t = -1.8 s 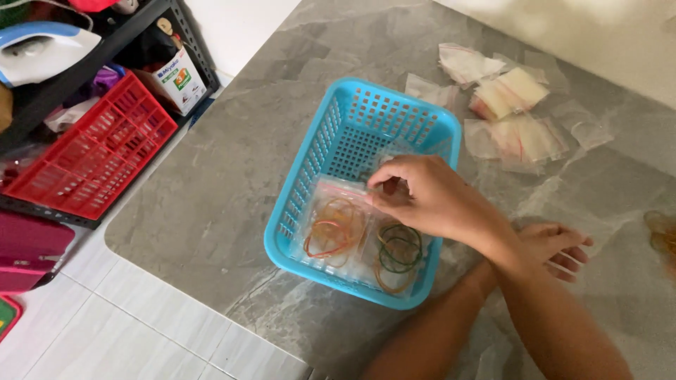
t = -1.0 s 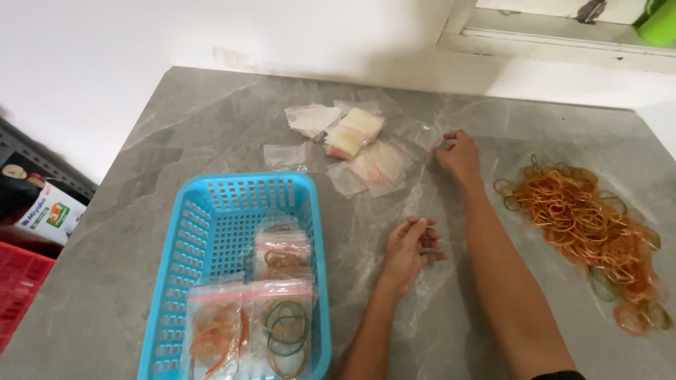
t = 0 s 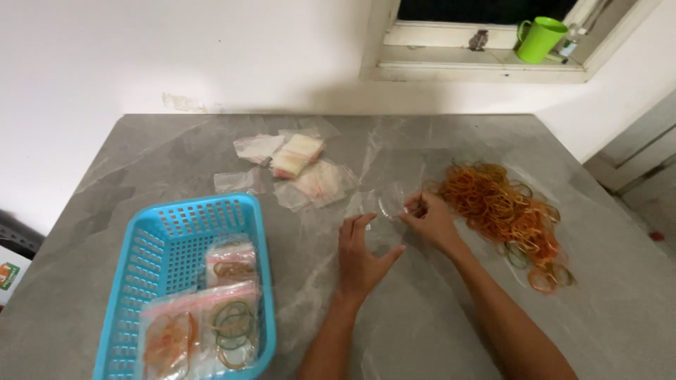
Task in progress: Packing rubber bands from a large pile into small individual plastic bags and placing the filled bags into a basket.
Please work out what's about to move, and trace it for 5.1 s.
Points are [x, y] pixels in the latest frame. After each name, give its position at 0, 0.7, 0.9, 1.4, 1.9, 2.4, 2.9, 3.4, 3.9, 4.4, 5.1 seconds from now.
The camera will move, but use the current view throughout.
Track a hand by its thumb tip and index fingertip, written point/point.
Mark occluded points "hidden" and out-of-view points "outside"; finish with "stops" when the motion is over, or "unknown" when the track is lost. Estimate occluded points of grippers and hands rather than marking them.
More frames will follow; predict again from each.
small clear zip bag: [382, 203] [403, 260] [403, 260] [412, 273] [419, 270] [418, 269] [419, 256] [417, 268] [413, 267] [422, 273] [423, 273]
left hand: [404, 248]/[376, 215] [416, 273]/[403, 233] [418, 274]/[405, 234] [429, 291]/[416, 245] [426, 289]/[420, 248] [425, 286]/[422, 247] [401, 273]/[396, 251] [398, 253]/[391, 245] [412, 278]/[392, 234] [434, 285]/[427, 252] [438, 288]/[424, 254]
right hand: [398, 214]/[408, 206] [409, 271]/[419, 266] [412, 266]/[422, 260] [419, 259]/[412, 260] [417, 276]/[415, 258] [416, 280]/[415, 262] [437, 274]/[436, 251] [431, 285]/[429, 255] [433, 285]/[433, 259] [424, 282]/[423, 269] [510, 230]/[517, 221]

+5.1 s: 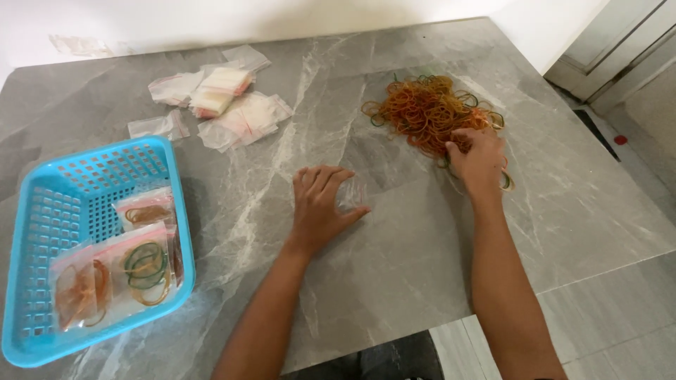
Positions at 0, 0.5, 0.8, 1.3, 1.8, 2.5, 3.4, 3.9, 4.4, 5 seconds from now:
tan rubber band: hidden hidden [446, 142] [376, 166] [359, 183] [356, 186] [355, 189] [357, 193] [355, 200] [354, 204]
right hand: [448, 142]/[454, 131] [441, 142]/[444, 141] [441, 131]/[442, 134] [383, 163]/[384, 164] [369, 181]/[369, 178] [364, 186]/[364, 182] [360, 189]/[361, 188] [361, 197]/[371, 199] [360, 194]/[367, 200] [362, 195]/[361, 199]

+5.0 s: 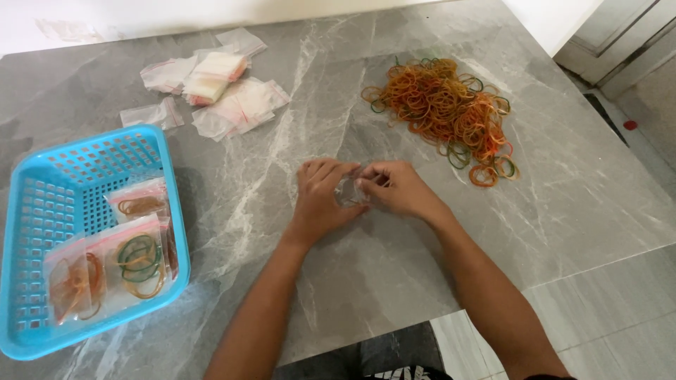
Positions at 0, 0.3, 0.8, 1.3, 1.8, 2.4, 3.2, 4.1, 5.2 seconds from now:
olive-brown rubber band: hidden hidden hidden hidden hidden hidden [460, 157] [401, 160] [359, 187]
right hand: [361, 185]/[360, 188] [363, 187]/[364, 190] [361, 181]/[364, 167] [362, 182]/[360, 178] [363, 183]/[364, 180] [380, 173]/[381, 163] [458, 151]/[462, 152] [404, 153]/[406, 148] [371, 175]/[378, 171]

